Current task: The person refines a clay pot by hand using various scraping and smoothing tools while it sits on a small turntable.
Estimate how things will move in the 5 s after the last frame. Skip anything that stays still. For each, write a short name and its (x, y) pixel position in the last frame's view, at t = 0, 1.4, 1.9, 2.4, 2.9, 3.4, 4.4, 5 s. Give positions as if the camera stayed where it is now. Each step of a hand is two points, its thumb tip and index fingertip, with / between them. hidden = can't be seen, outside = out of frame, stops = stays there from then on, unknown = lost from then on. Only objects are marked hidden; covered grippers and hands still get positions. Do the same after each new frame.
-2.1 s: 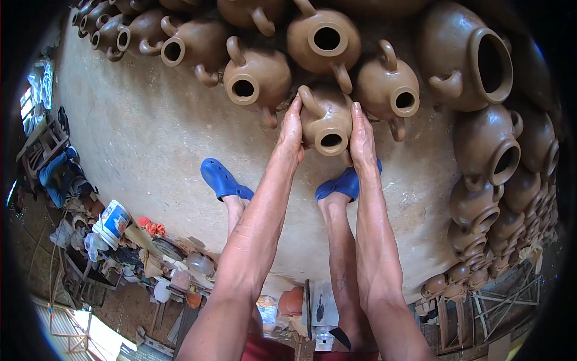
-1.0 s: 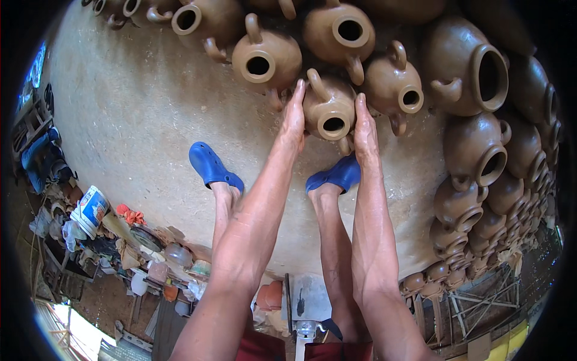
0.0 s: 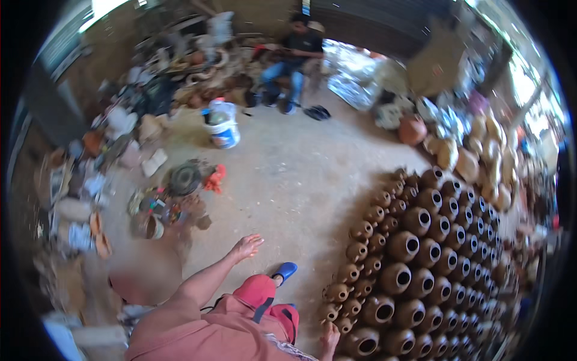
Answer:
matte terracotta two-handled clay pot: hidden (183, 105) (183, 105) (183, 105) (183, 105) (183, 105) (188, 107) (172, 115)
left hand: (263, 240)/(258, 236) (159, 254)/(164, 261) (129, 180)/(131, 186) (126, 146)/(128, 149) (136, 100)/(137, 108) (157, 94)/(157, 103) (186, 105)/(190, 110) (171, 109)/(173, 116)
right hand: (327, 327)/(330, 326) (228, 186)/(235, 191) (195, 125)/(202, 124) (189, 152)/(192, 159) (172, 122)/(176, 126) (180, 99)/(182, 103) (191, 103)/(195, 108) (174, 110)/(178, 117)

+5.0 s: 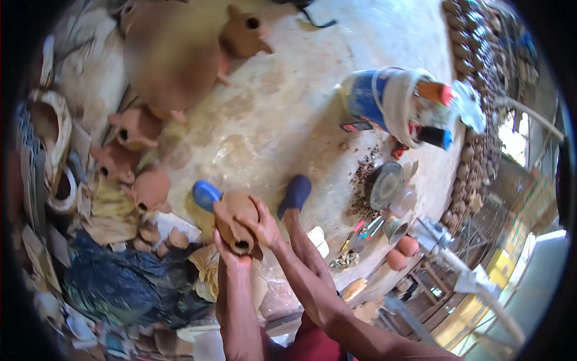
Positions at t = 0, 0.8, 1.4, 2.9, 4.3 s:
matte terracotta two-handled clay pot: (238, 221) (367, 249) (397, 217) (399, 200) (399, 200)
left hand: (211, 230)/(225, 216) (366, 245)/(355, 241) (402, 207)/(394, 208) (416, 216)/(409, 205) (426, 217)/(432, 208)
right hand: (237, 219)/(251, 195) (374, 251)/(372, 239) (404, 220)/(396, 215) (445, 198)/(445, 191) (420, 120)/(432, 115)

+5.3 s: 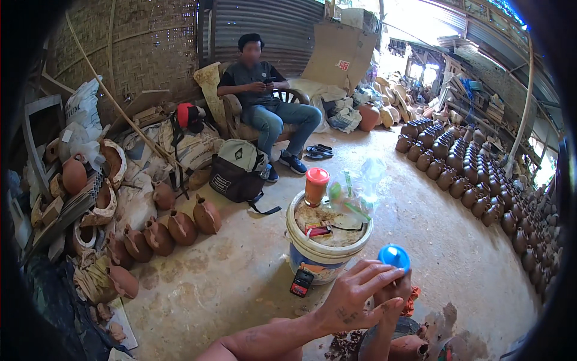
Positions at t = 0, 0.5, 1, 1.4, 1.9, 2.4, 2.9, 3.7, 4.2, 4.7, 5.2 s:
dark translucent mug: (392, 277) (388, 326) (389, 349) (391, 352) (392, 344) (410, 341) (425, 348) (435, 338) (434, 336) (424, 342) (419, 343)
blue plastic mug lid: (394, 258) (396, 307) (403, 330) (407, 333) (426, 318) (398, 297) (393, 294) (400, 293) (401, 294) (395, 290) (387, 285)
left hand: (399, 301)/(401, 270) (387, 334)/(410, 291) (377, 350)/(409, 315) (382, 355)/(414, 316) (387, 354)/(410, 296) (395, 323)/(379, 259) (402, 315)/(376, 258) (391, 313)/(377, 265) (395, 311)/(375, 270) (388, 306)/(373, 267) (389, 301)/(371, 260)
right hand: (373, 275)/(389, 266) (370, 324)/(393, 304) (362, 342)/(391, 321) (360, 349)/(388, 324) (357, 346)/(385, 323) (364, 360)/(402, 329) (385, 355)/(413, 336) (428, 356)/(416, 339) (414, 353)/(421, 336) outside/(418, 343) outside/(418, 344)

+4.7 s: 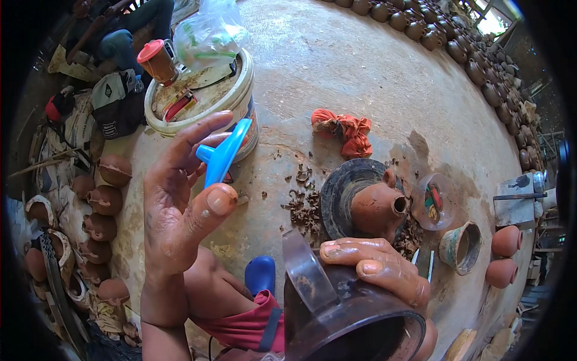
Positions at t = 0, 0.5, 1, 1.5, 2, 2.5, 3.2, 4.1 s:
dark translucent mug: (350, 314) (343, 313) (341, 313) (350, 293) (313, 257) (307, 250) (209, 69) (202, 78)
blue plastic mug lid: (225, 153) (208, 148) (200, 145) (203, 157) (278, 239) (267, 224) (192, 41) (185, 57)
left hand: (232, 198)/(222, 115) (217, 190)/(207, 106) (206, 184)/(198, 103) (217, 218)/(194, 101) (312, 293)/(310, 189) (312, 268)/(314, 179) (348, 310)/(354, 248) (316, 284)/(318, 210)
right hand: (324, 322)/(361, 268) (362, 345)/(359, 274) (342, 337)/(354, 274) (332, 289)/(356, 226) (279, 256)/(315, 189) (272, 249)/(312, 182) (205, 80)/(231, 44) (197, 88)/(219, 57)

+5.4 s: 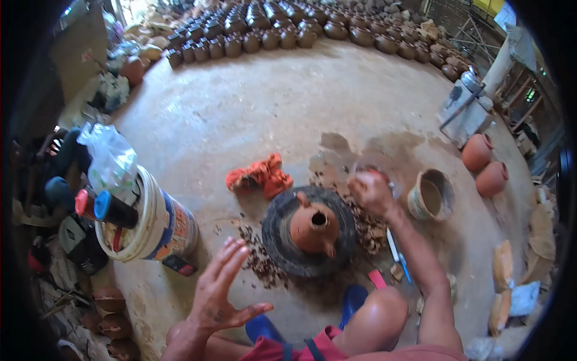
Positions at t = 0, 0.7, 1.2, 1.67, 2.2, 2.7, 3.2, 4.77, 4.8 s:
matte terracotta two-handled clay pot: (314, 227) (307, 233) (309, 223) (295, 228) (320, 242) (330, 242) (330, 244) (309, 216) (310, 217)
green plastic scraper: (410, 258) (410, 258) (410, 258) (410, 258) (410, 258) (413, 260) (403, 211) (349, 211) (349, 221)
left hand: (268, 307)/(241, 249) (285, 248)/(276, 225) (290, 234)/(280, 211) (292, 238)/(298, 205) (301, 243)/(313, 212) (311, 245)/(318, 214) (314, 250)/(319, 219) (274, 243)/(289, 206) (273, 242)/(288, 205)
right hand: (347, 182)/(347, 182) (340, 222)/(313, 211) (340, 209)/(314, 203) (325, 241)/(330, 200) (418, 271)/(420, 267) (410, 265)/(409, 258) (404, 214)/(403, 206) (360, 211)/(360, 201) (358, 223)/(358, 213)

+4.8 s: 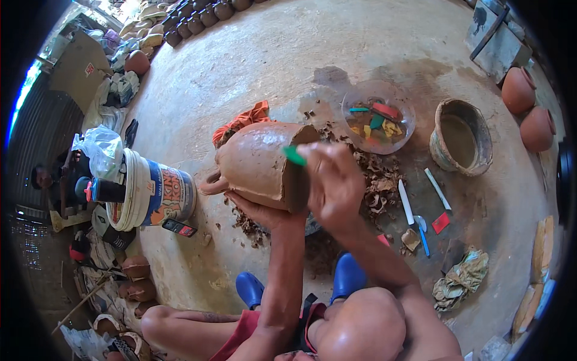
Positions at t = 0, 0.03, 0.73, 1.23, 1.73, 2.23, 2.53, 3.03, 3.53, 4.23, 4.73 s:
matte terracotta two-handled clay pot: (265, 165) (266, 165) (265, 171) (264, 175) (260, 179) (266, 181) (269, 183) (267, 179) (265, 176) hidden hidden
green plastic scraper: (294, 155) (291, 171) (315, 204) (291, 223) (330, 153) (343, 186) (336, 164) (298, 230) (325, 177) (385, 179) (441, 236)
left hand: (223, 198)/(231, 156) (222, 198)/(230, 155) (213, 197)/(232, 149) (256, 188)/(268, 154) (234, 176)/(246, 149) (242, 186)/(259, 160) (265, 184)/(283, 158) unknown
right hand: (317, 155)/(312, 141) (311, 172)/(306, 158) (326, 210)/(318, 194) (309, 225)/(306, 208) (330, 160)/(332, 150) (346, 201)/(340, 188) (340, 174)/(337, 160) (310, 235)/(309, 223) (334, 188)/(331, 174) (398, 186)/(397, 177) (444, 235)/(445, 228)

